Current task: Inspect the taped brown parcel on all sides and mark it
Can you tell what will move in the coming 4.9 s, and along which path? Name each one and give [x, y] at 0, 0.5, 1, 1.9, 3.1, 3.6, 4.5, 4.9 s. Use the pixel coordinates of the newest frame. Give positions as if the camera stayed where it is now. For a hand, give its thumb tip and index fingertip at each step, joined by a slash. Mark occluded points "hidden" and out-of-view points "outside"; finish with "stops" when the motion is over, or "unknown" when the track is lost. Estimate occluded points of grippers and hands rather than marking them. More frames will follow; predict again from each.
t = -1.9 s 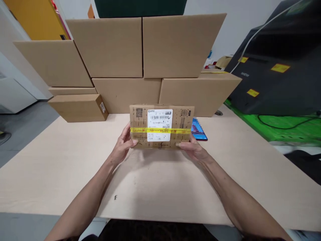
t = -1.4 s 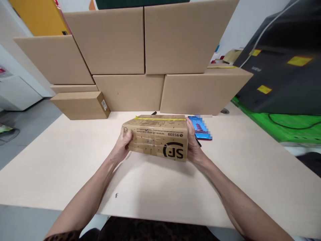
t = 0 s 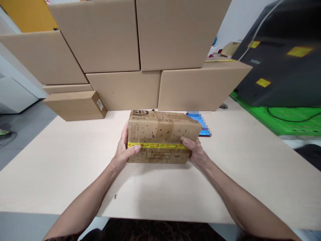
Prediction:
brown parcel with yellow tape: [161, 137] [162, 134] [156, 131] [162, 132] [161, 135] [162, 140] [168, 133] [164, 139]
left hand: [139, 146]/[133, 122] [111, 134]/[140, 124] [133, 137]/[129, 118] [132, 141]/[135, 120] [127, 133]/[131, 126] [127, 128]/[128, 123] [143, 149]/[140, 122] [139, 145]/[131, 118]
right hand: [182, 138]/[178, 123] [173, 156]/[192, 119] [188, 148]/[180, 120] [181, 132]/[180, 119] [175, 154]/[190, 115] [169, 160]/[188, 127] [192, 128]/[185, 126] [185, 130]/[179, 130]

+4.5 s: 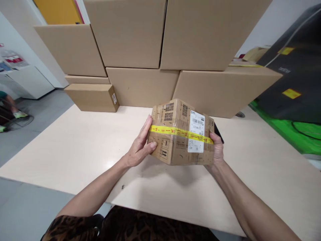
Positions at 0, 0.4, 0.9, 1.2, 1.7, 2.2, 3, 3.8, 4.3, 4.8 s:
brown parcel with yellow tape: [181, 133] [175, 139] [175, 142] [178, 143] [180, 145] [170, 139] [167, 138] [167, 128] [178, 131] [179, 127]
left hand: [156, 145]/[154, 118] [153, 140]/[144, 114] [148, 139]/[147, 117] [158, 186]/[162, 133] [149, 144]/[148, 119] [133, 119]/[143, 116] [143, 122]/[147, 116] [143, 124]/[151, 125] [147, 126]/[148, 119] [165, 159]/[162, 131]
right hand: [205, 131]/[198, 128] [198, 132]/[190, 132] [195, 132]/[183, 129] [197, 128]/[184, 132] [214, 127]/[195, 120] [194, 171]/[197, 121] [187, 142]/[185, 125] [200, 134]/[191, 120] [209, 140]/[196, 124] [207, 143]/[194, 123]

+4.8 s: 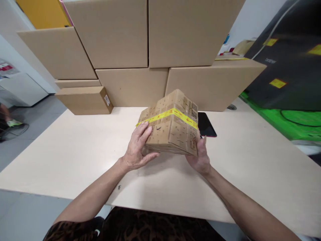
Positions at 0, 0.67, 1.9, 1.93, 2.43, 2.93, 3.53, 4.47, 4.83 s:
brown parcel with yellow tape: [171, 125] [164, 122] [169, 119] [171, 119] [156, 123] [164, 129] [161, 127] [165, 129] [163, 126]
left hand: [159, 157]/[154, 130] [151, 141]/[151, 124] [152, 149]/[153, 125] [153, 152]/[153, 126] [146, 140]/[147, 126] unknown
right hand: [198, 138]/[186, 119] [164, 150]/[173, 123] [174, 150]/[184, 119] [175, 148]/[184, 119] [171, 154]/[171, 128] [157, 164]/[154, 148] [184, 131]/[187, 116] [196, 119]/[177, 118] [190, 129]/[180, 117]

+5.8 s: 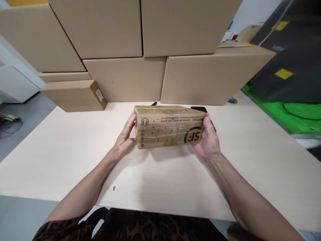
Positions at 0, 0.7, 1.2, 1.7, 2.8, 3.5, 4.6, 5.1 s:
brown parcel with yellow tape: [170, 126] [161, 120] [160, 123] [161, 125] [161, 122] [154, 124] stops
black marker pen: hidden hidden hidden hidden hidden [194, 127] [217, 109] [223, 109]
left hand: [137, 138]/[137, 116] [135, 136]/[131, 116] [136, 130]/[132, 113] [140, 137]/[139, 114] [124, 127]/[136, 112] [134, 123]/[137, 123] stops
right hand: [206, 114]/[188, 113] [193, 120]/[189, 122] [181, 130]/[188, 116] [182, 129]/[187, 115] [189, 123]/[185, 116] [194, 121]/[193, 122] [231, 104]/[232, 112] [225, 109]/[222, 113]

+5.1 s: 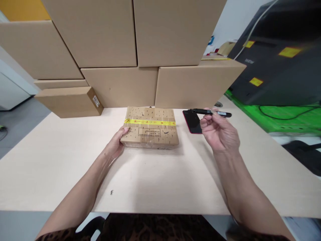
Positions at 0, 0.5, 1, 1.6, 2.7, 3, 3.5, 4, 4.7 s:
brown parcel with yellow tape: [150, 127] [150, 129] [150, 129] [152, 129] [154, 130] [144, 128] stops
black marker pen: [210, 112] [201, 126] [187, 125] [205, 136] [187, 163] stops
red-edged smartphone: [193, 122] [193, 122] [193, 122] [193, 122] [191, 120] [191, 119] [171, 134] [157, 136] [158, 135]
left hand: [130, 127]/[134, 125] [133, 127]/[137, 125] [136, 129]/[137, 124] [137, 130]/[135, 122] [137, 128]/[133, 124] [126, 123]/[127, 122] [150, 157]/[157, 141] [157, 157]/[151, 127] [157, 156]/[153, 127]
right hand: [211, 112]/[209, 115] [194, 121]/[196, 123] [167, 122]/[173, 129] [191, 131]/[189, 130] [185, 125]/[200, 116] [188, 117]/[196, 119] [183, 136]/[184, 123] [167, 140]/[169, 127] [167, 141]/[169, 127]

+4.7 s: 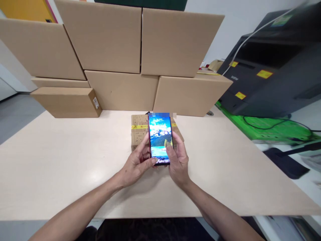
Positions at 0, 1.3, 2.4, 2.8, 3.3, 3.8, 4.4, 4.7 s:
brown parcel with yellow tape: [144, 131] [144, 131] [152, 130] [159, 126] [158, 129] [163, 126] [159, 126] [165, 119]
red-edged smartphone: [161, 138] [191, 129] [194, 130] stops
left hand: [158, 159]/[154, 130] [146, 149]/[143, 128] [135, 131]/[131, 120] [136, 138]/[129, 118] [132, 136]/[133, 123] [139, 146]/[140, 131] [123, 130]/[135, 135] [136, 144]/[137, 126]
right hand: [167, 144]/[169, 131] [190, 127]/[196, 129] [173, 124]/[163, 123] [178, 135]/[174, 120] [178, 137]/[173, 120] [196, 123]/[170, 121] [191, 130]/[174, 120] [198, 123]/[177, 117]

